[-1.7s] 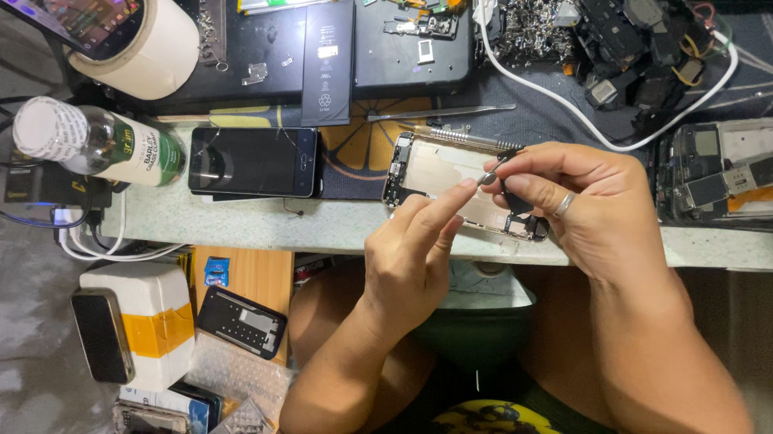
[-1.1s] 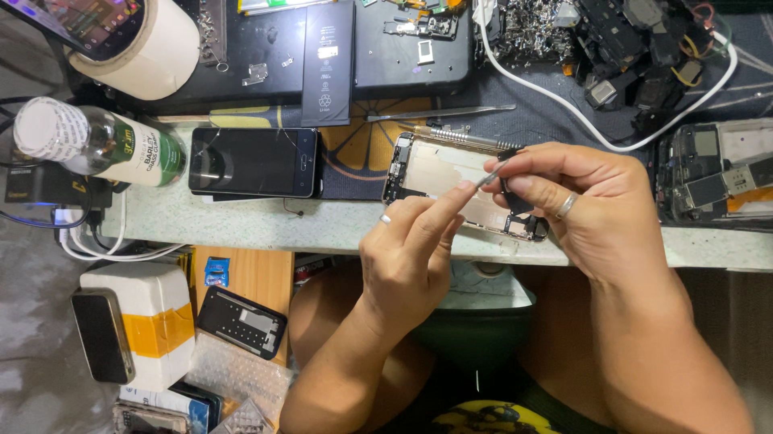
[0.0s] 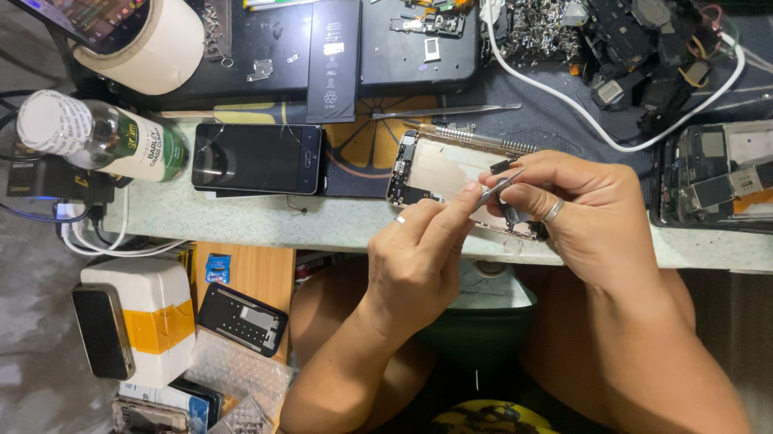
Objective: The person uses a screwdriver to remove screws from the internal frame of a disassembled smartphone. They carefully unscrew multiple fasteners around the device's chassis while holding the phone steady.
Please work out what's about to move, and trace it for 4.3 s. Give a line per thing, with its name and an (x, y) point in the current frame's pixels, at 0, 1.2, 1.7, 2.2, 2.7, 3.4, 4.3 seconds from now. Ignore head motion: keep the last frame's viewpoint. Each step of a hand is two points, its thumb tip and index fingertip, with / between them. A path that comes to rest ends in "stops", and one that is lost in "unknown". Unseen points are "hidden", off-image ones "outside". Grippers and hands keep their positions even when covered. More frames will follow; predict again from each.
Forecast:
precision screwdriver with red cap: (486, 195) (404, 232) (403, 233) (407, 228) (426, 238) (436, 225) (354, 177)
opened gold smartphone chassis: (461, 181) (440, 210) (439, 211) (440, 206) (455, 209) (479, 194) (466, 204)
small black speaker module: (506, 189) (506, 111) (488, 114) (502, 125) stops
left hand: (465, 221)/(476, 183) (399, 245)/(389, 230) (400, 241)/(390, 229) (402, 239)/(393, 223) (430, 246)/(410, 237) (440, 233)/(433, 217) (366, 185)/(364, 171)
right hand: (511, 193)/(502, 178) (515, 117)/(495, 98) (505, 112)/(484, 85) (505, 130)/(495, 112) (526, 145)/(520, 144) (491, 248)/(493, 223) (499, 253)/(517, 186)

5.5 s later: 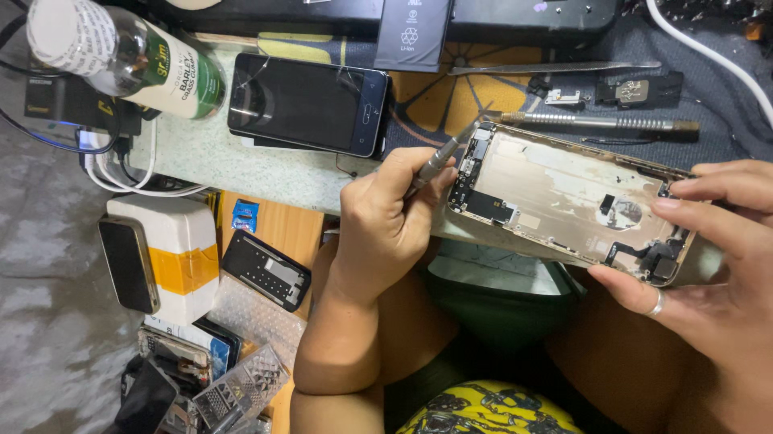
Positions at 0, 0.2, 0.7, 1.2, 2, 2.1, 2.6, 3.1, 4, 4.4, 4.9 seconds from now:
precision screwdriver with red cap: (437, 162) (451, 170) (477, 192) (491, 235) (474, 229) (465, 201) (411, 148) (393, 174) (409, 129) (403, 129) (434, 140)
opened gold smartphone chassis: (571, 200) (573, 201) (576, 203) (570, 197) (558, 204) (557, 202) (556, 203) (563, 205) (562, 213) stops
left hand: (444, 169)/(440, 160) (448, 179)/(450, 166) (454, 201)/(479, 173) (477, 231)/(504, 203) (491, 240)/(475, 209) (484, 224)/(466, 187) (406, 163)/(389, 162) (401, 179)/(359, 157) (425, 138)/(378, 91) (421, 138)/(362, 94) (463, 152)/(389, 106)
right hand: (599, 265)/(679, 200) (598, 263)/(681, 200) (598, 264)/(678, 200) (593, 261)/(659, 204) (587, 261)/(638, 199) (587, 262)/(638, 200) (588, 272)/(626, 194) (597, 276)/(630, 192) (595, 274)/(635, 195) stops

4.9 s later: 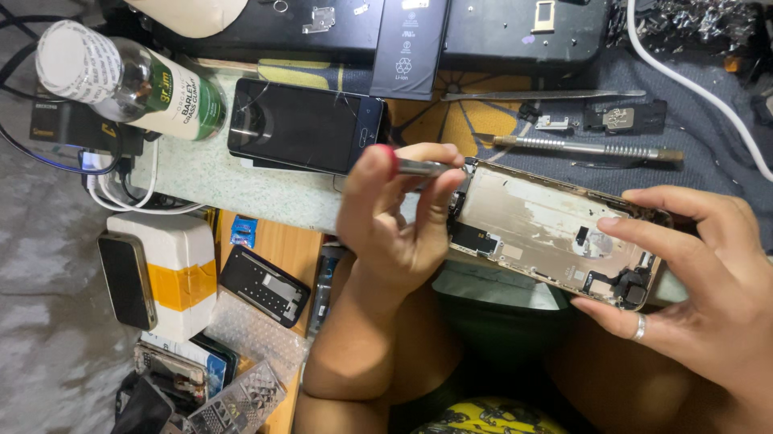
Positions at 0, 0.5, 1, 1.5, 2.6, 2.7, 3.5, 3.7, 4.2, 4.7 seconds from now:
precision screwdriver with red cap: (419, 168) (443, 162) (455, 154) (460, 155) (470, 157) (474, 158) (425, 146) (465, 171) (569, 219) (591, 228)
left hand: (449, 176)/(374, 141) (463, 173)/(424, 132) (469, 168)/(452, 134) (486, 157)/(455, 128) (487, 161)/(468, 126) (482, 159)/(470, 130) (454, 161)/(376, 117) (493, 185)/(406, 135) (585, 245)/(513, 182) (605, 243)/(560, 197)
right hand: (581, 293)/(614, 219) (578, 292)/(608, 219) (580, 294)/(606, 222) (586, 297)/(602, 227) (584, 289)/(594, 225) (583, 292)/(594, 228) (582, 291)/(595, 220) (586, 281)/(613, 212) (605, 263)/(619, 232) (615, 262)/(637, 236)

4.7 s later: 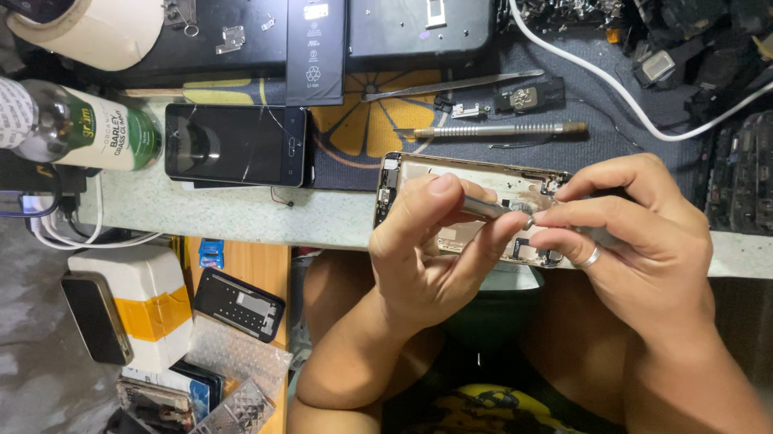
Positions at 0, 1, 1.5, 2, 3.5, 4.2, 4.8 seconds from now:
precision screwdriver with red cap: (482, 209) (345, 160) (354, 158) (370, 138) (351, 145) (324, 146) (441, 196)
left hand: (510, 221)/(434, 184) (367, 161)/(308, 135) (379, 154)/(325, 134) (379, 145)/(342, 105) (368, 150)/(326, 117) (356, 148)/(264, 122) (464, 208)/(380, 161)
right hand: (534, 238)/(548, 210) (501, 269)/(501, 201) (500, 267)/(501, 202) (503, 270)/(504, 203) (500, 267)/(502, 203) (497, 268)/(499, 205) (519, 239)/(526, 205)

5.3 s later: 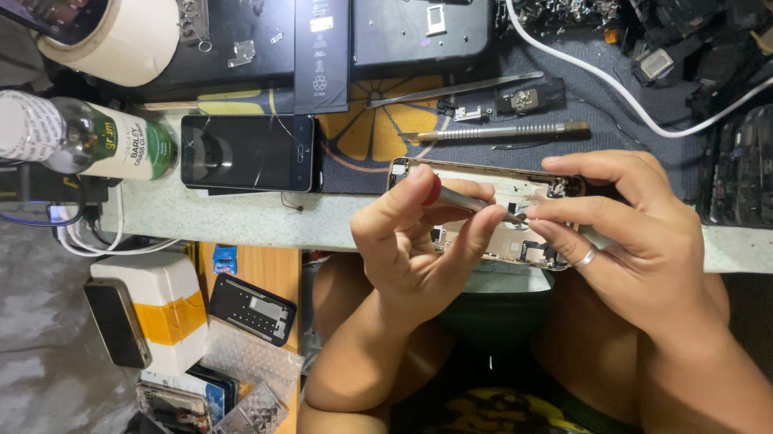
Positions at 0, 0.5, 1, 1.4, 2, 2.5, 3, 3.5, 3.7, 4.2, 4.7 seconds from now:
precision screwdriver with red cap: (466, 203) (478, 211) (367, 211) (310, 213) (317, 217) (338, 190) (367, 167) (351, 155) (349, 156) (337, 166) (339, 174)
left hand: (489, 215)/(416, 173) (497, 228)/(436, 186) (397, 218)/(302, 209) (348, 205)/(254, 219) (366, 206)/(267, 220) (374, 191)/(301, 178) (384, 180)/(357, 161) (384, 163)/(320, 130) (382, 165)/(314, 133) (369, 172)/(294, 145) (365, 178)/(292, 156)
right hand: (538, 226)/(540, 202) (537, 226)/(535, 205) (519, 256)/(529, 189) (518, 264)/(525, 192) (519, 269)/(525, 199) (517, 268)/(526, 195) (516, 271)/(525, 194) (513, 271)/(530, 191) stops

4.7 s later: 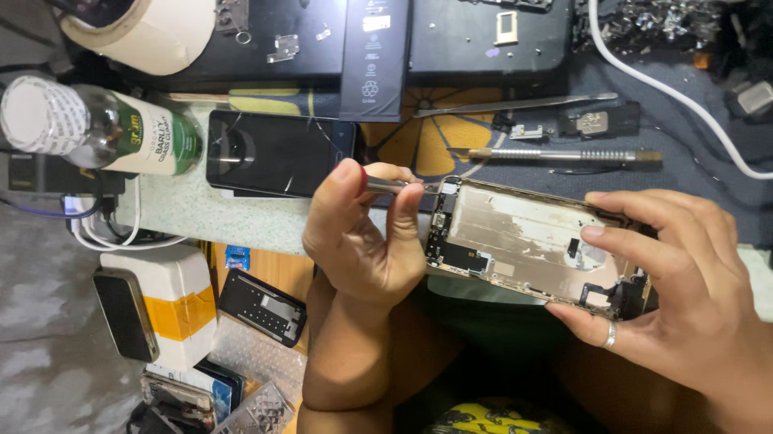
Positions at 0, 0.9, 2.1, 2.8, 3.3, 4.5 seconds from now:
precision screwdriver with red cap: (389, 186) (375, 188) (450, 200) (409, 187) (408, 191) (403, 224)
opened gold smartphone chassis: (540, 246) (551, 258) (540, 241) (540, 240) (539, 246) (543, 247)
left hand: (412, 189)/(343, 165) (405, 192)/(316, 181) (444, 200)/(443, 188) (401, 189)/(401, 162) (410, 195)/(401, 170) (390, 219)/(406, 194)
right hand: (555, 300)/(601, 226) (555, 308)/(632, 225) (551, 294)/(597, 215) (559, 297)/(598, 219) (560, 301)/(595, 219) (562, 297)/(608, 215)

